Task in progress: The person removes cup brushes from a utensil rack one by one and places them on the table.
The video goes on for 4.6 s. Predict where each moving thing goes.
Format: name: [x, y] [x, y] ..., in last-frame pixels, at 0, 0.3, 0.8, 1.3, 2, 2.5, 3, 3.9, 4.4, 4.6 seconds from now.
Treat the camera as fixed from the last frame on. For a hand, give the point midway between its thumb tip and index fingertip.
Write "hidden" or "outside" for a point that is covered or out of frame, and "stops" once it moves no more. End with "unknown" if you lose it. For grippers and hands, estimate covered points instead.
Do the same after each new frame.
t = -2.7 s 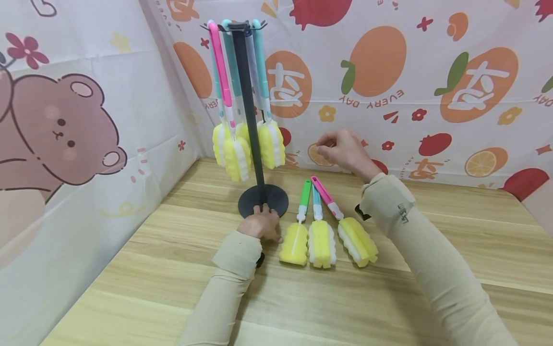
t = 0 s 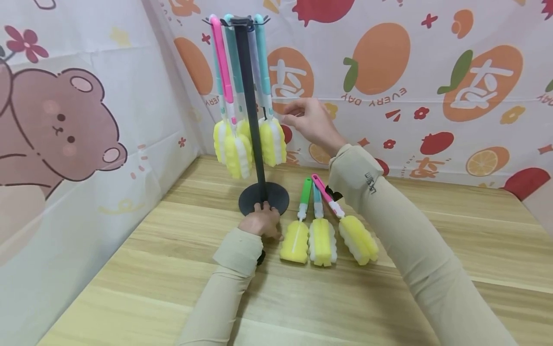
teal-handled yellow sponge brush: [269, 104] [269, 104] [269, 104] [270, 107] [274, 105] [284, 112] [293, 118] [307, 133] [314, 138] [315, 139]
right hand: [267, 116] [262, 117] [257, 109] [252, 116] [253, 119] [265, 127] [273, 133] [288, 146] [296, 152] [296, 152]

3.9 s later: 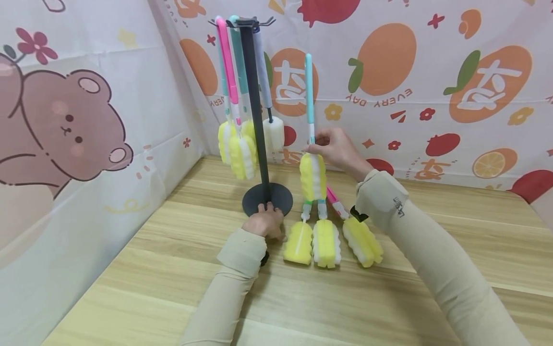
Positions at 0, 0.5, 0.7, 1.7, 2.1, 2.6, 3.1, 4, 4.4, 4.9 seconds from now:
teal-handled yellow sponge brush: [311, 134] [319, 138] [320, 140] [334, 150] [339, 155] [346, 162] [354, 171] [358, 183] [360, 190] [361, 197]
right hand: [292, 147] [300, 153] [301, 153] [317, 161] [323, 166] [330, 170] [338, 178] [344, 190] [348, 197] [348, 203]

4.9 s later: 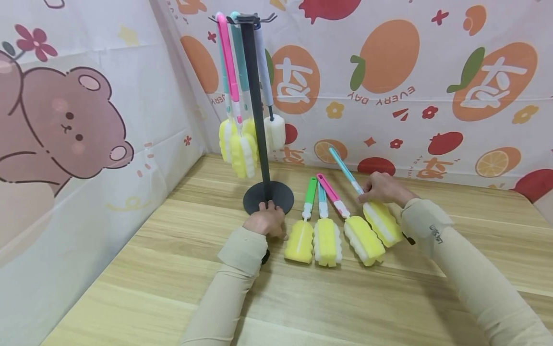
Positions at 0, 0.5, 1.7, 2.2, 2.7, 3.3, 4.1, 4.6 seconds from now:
teal-handled yellow sponge brush: [363, 196] [362, 204] [364, 211] [354, 214] stops
right hand: [349, 201] [351, 206] [358, 216] [348, 220] [354, 210] [437, 167] [433, 190] [436, 187]

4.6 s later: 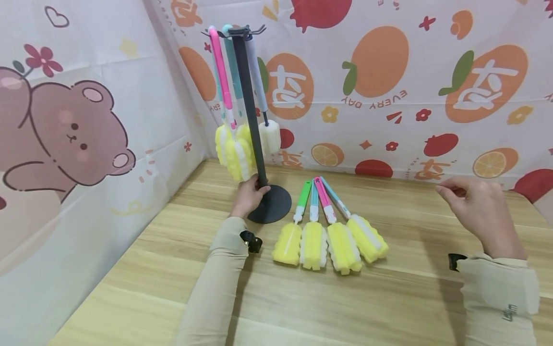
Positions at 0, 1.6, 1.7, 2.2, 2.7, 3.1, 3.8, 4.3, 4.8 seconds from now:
pink-handled yellow sponge brush: [230, 111] hidden [285, 110] [280, 108] stops
black utensil rack: [253, 127] hidden [266, 126] stops
right hand: [428, 189] [434, 186] [434, 186] [432, 187] [430, 187] [424, 189] [417, 190] [407, 183] [390, 173]

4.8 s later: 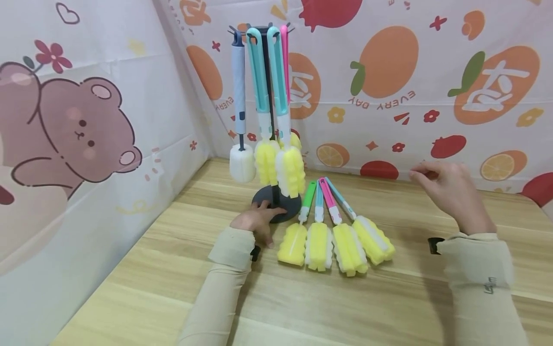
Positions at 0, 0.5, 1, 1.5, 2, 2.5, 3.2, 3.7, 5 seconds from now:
right hand: [398, 174] [385, 168] [361, 163] [345, 154] [324, 145] [315, 138] [303, 132] [295, 126] [273, 129]

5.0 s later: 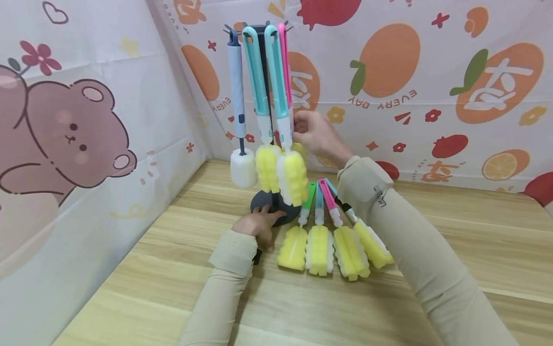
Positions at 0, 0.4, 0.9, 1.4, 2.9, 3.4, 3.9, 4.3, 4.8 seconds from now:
pink-handled yellow sponge brush: [290, 110] [294, 105] [303, 108] [312, 114] [332, 128] [340, 130] [343, 134] [343, 138] [345, 142]
right hand: [272, 130] [276, 126] [286, 130] [294, 135] [315, 143] [322, 147] [325, 149] [326, 151] [329, 154]

